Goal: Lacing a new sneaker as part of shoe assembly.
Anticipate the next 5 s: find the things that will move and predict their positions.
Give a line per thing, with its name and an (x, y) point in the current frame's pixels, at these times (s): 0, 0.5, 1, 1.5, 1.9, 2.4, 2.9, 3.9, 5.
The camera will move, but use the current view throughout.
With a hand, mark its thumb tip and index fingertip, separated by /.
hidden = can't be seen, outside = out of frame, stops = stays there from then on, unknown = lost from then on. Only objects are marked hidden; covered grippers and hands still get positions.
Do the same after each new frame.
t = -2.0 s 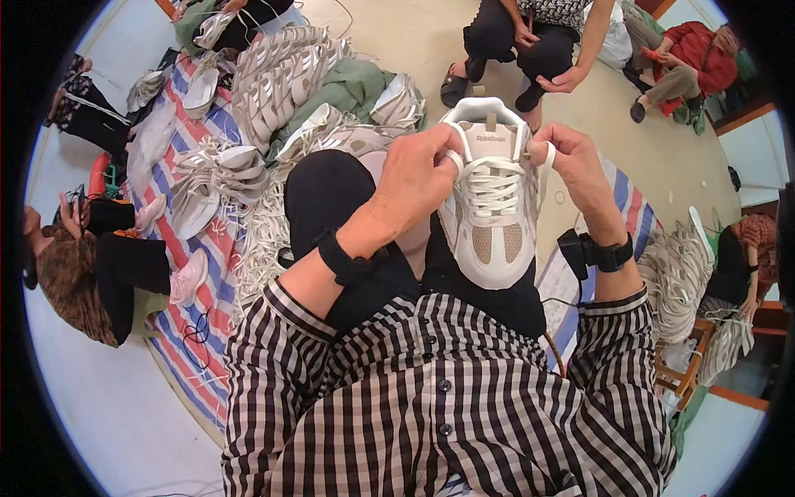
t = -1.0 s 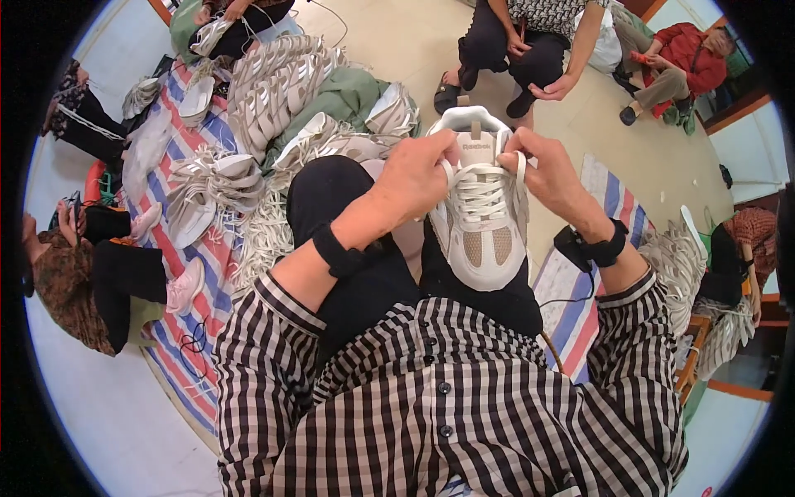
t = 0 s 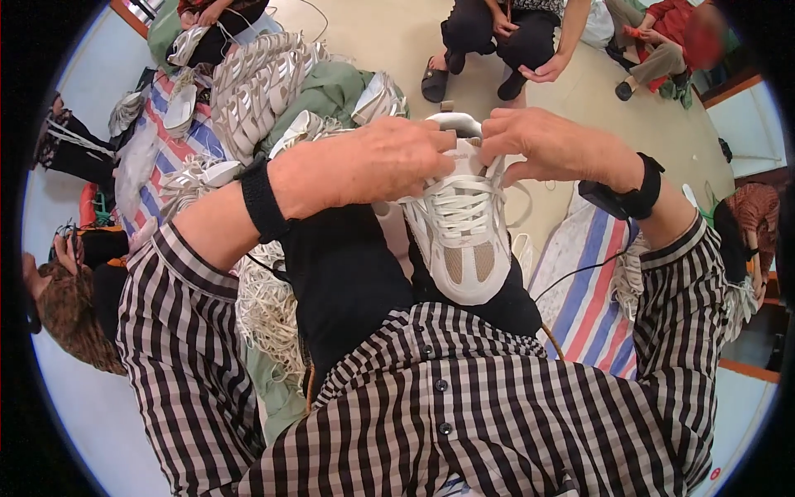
white flat shoelace: (462, 203) (459, 205) (458, 206) (455, 208) (458, 215) (463, 218) (464, 227) (457, 243) (461, 237)
left hand: (415, 193)/(430, 172) (411, 198)/(416, 180) (417, 195)/(415, 175) (411, 198)/(417, 176) (411, 204)/(422, 180) (413, 208)/(424, 182) (399, 212)/(412, 198) (397, 231)/(414, 215) (413, 220)/(415, 203)
right hand: (511, 184)/(486, 166) (503, 181)/(487, 168) (498, 185)/(493, 165) (499, 191)/(482, 164) (494, 196)/(497, 177) (483, 193)/(490, 182) (463, 195)/(472, 185) (451, 213)/(456, 207) (463, 206)/(461, 201)

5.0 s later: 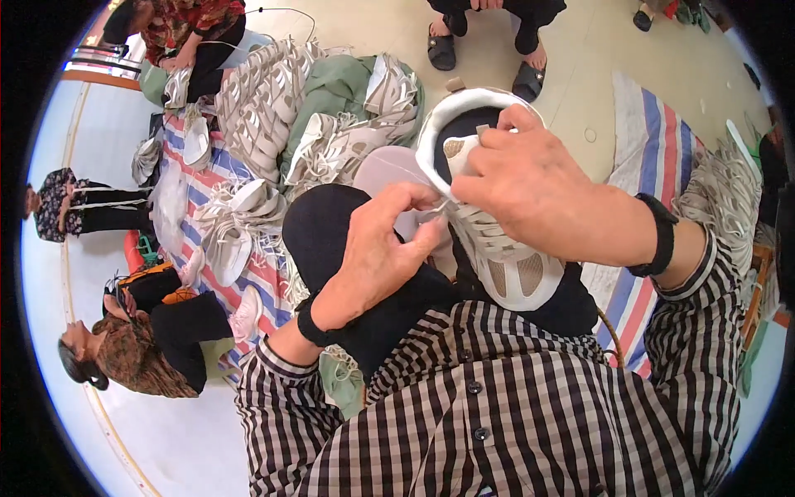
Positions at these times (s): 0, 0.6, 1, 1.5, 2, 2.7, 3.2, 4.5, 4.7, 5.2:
white flat shoelace: (489, 231) (498, 228) (507, 222) (509, 217) (508, 215) (509, 215) (506, 213) (495, 220) (500, 223) (506, 224)
left hand: (433, 220)/(430, 201) (439, 209)/(437, 207) (449, 202)/(446, 204) (460, 188)/(454, 185) (465, 180)/(461, 180) (467, 182)/(456, 183) (463, 192)/(457, 197) (449, 198)/(439, 176) (449, 202)/(447, 184) (439, 208)/(457, 190)
right hand: (485, 196)/(481, 191) (475, 188)/(479, 183) (493, 188)/(483, 180) (500, 180)/(494, 173) (498, 167)/(490, 161) (489, 163)/(483, 158) (498, 166)/(493, 163) (499, 180)/(492, 173) (508, 190)/(503, 180) (517, 198)/(517, 188)

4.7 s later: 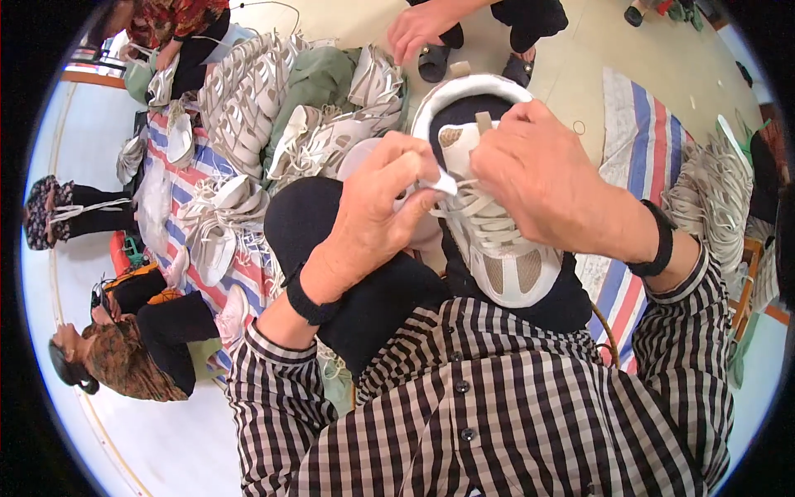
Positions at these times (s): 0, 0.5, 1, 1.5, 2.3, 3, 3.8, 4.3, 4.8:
white and beige sneaker: (492, 201) (497, 201) (480, 198) (455, 207) (444, 206) stops
white flat shoelace: (489, 216) (495, 218) (485, 205) (475, 186) (445, 200) stops
left hand: (434, 195)/(433, 177) (424, 202)/(443, 182) (414, 187)/(431, 172) (388, 185)/(406, 161) (389, 198)/(385, 185) (374, 205)/(383, 186) (373, 197)/(383, 178) (378, 142)/(388, 132) (429, 132)/(433, 139)
right hand: (497, 182)/(493, 171) (506, 190)/(507, 180) (624, 27)/(619, 26) (644, 14)/(640, 16) (444, 141)/(437, 130) (428, 119)/(421, 111) outside (484, 131)/(470, 119) (482, 132)/(478, 130)

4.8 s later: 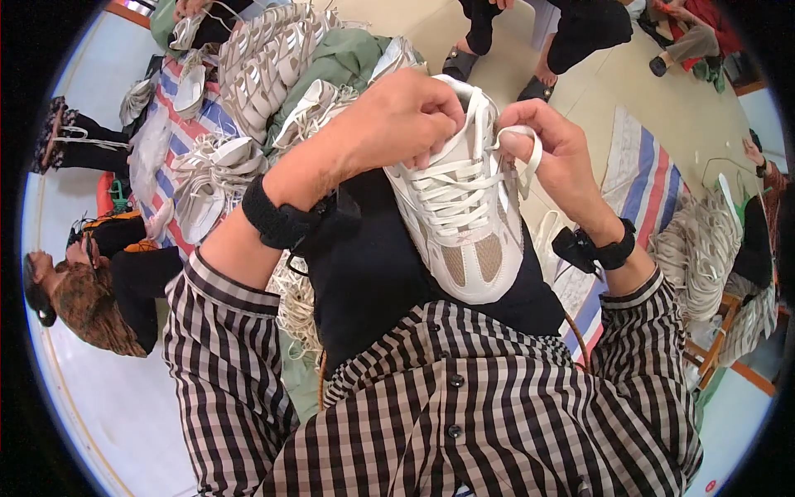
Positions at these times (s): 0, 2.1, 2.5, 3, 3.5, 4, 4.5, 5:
white and beige sneaker: (455, 196) (458, 201) (500, 193) (534, 177) (532, 165) (530, 168) (528, 173) (532, 192)
white flat shoelace: (455, 194) (461, 205) (506, 201) (600, 220) (603, 200) (604, 232) (585, 228) (550, 202)
left hand: (455, 124)/(456, 132) (465, 160)/(470, 155) (515, 156)/(516, 152) (546, 213)/(575, 180) (556, 246)/(586, 199) (549, 237)/(575, 177) (536, 215)/(563, 167) (519, 171)/(553, 137)
right hand: (504, 135)/(500, 133) (502, 147)/(502, 151) (555, 161)/(553, 167) (596, 187)/(593, 194) (601, 186)/(597, 193) (588, 202)/(586, 206) (581, 198)/(571, 192) (576, 201)/(570, 194)

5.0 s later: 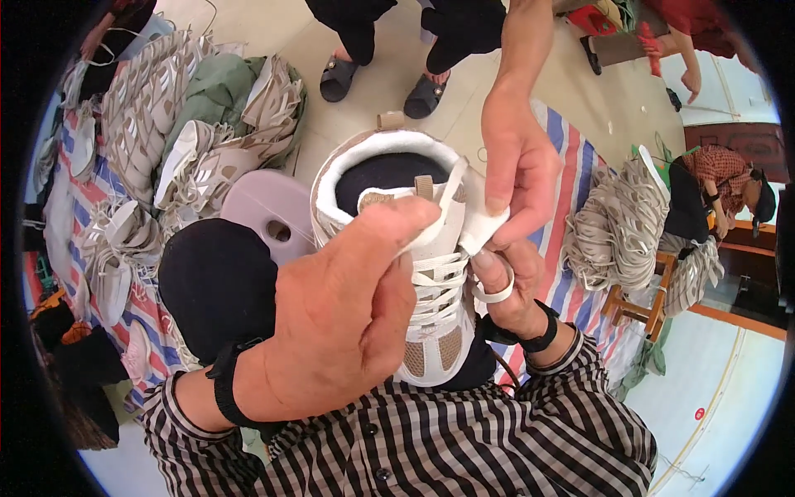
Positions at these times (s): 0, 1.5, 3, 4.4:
white and beige sneaker: (420, 255) (399, 239) stops
white flat shoelace: (440, 281) (486, 288) (490, 281) (494, 247)
left hand: (392, 266)/(431, 222) (415, 309)/(451, 248) (433, 311)/(461, 250) (432, 317)/(469, 249)
right hand: (475, 258)/(468, 245) (477, 259)/(483, 265) (481, 253)/(481, 251) (475, 212)/(483, 227)

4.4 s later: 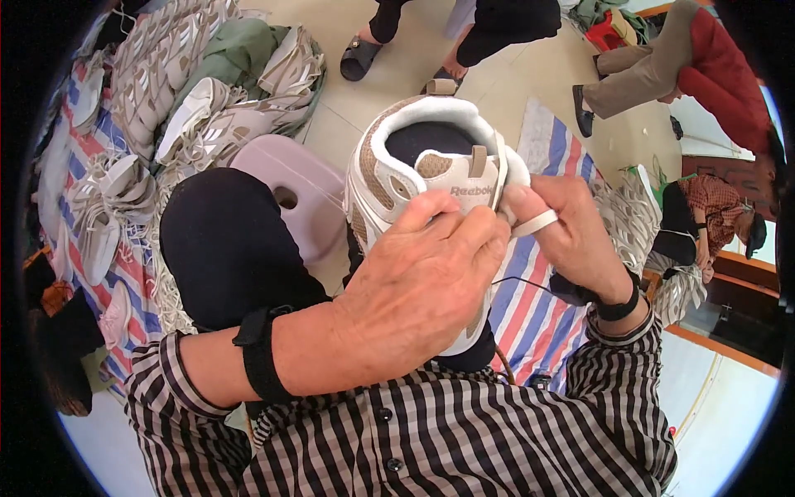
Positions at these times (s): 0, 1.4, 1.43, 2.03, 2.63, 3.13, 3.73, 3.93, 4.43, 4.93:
white and beige sneaker: (440, 211) (437, 214) (437, 214) (440, 212) (440, 211) (437, 211) (440, 239) (445, 246) (443, 247) (436, 250)
white flat shoelace: (522, 229) (516, 245) (517, 245) (520, 245) (519, 262) (521, 250) (454, 252) (455, 258) (451, 267) (446, 266)
left hand: (458, 289)/(507, 223) (458, 281)/(504, 219) (457, 282)/(503, 221) (458, 284)/(509, 230) (459, 285)/(508, 229) (457, 284)/(507, 227) (435, 203)/(476, 171) (445, 219)/(477, 195) (456, 223)/(482, 200) (454, 219)/(467, 204)
right hand: (511, 192)/(509, 210) (518, 207)/(484, 210) (518, 207)/(485, 210) (519, 206)/(488, 203) (509, 230)/(513, 215) (508, 212)/(499, 228) (499, 228)/(502, 223) (498, 227)/(502, 220) (502, 222)/(501, 212) (492, 210)/(490, 214)

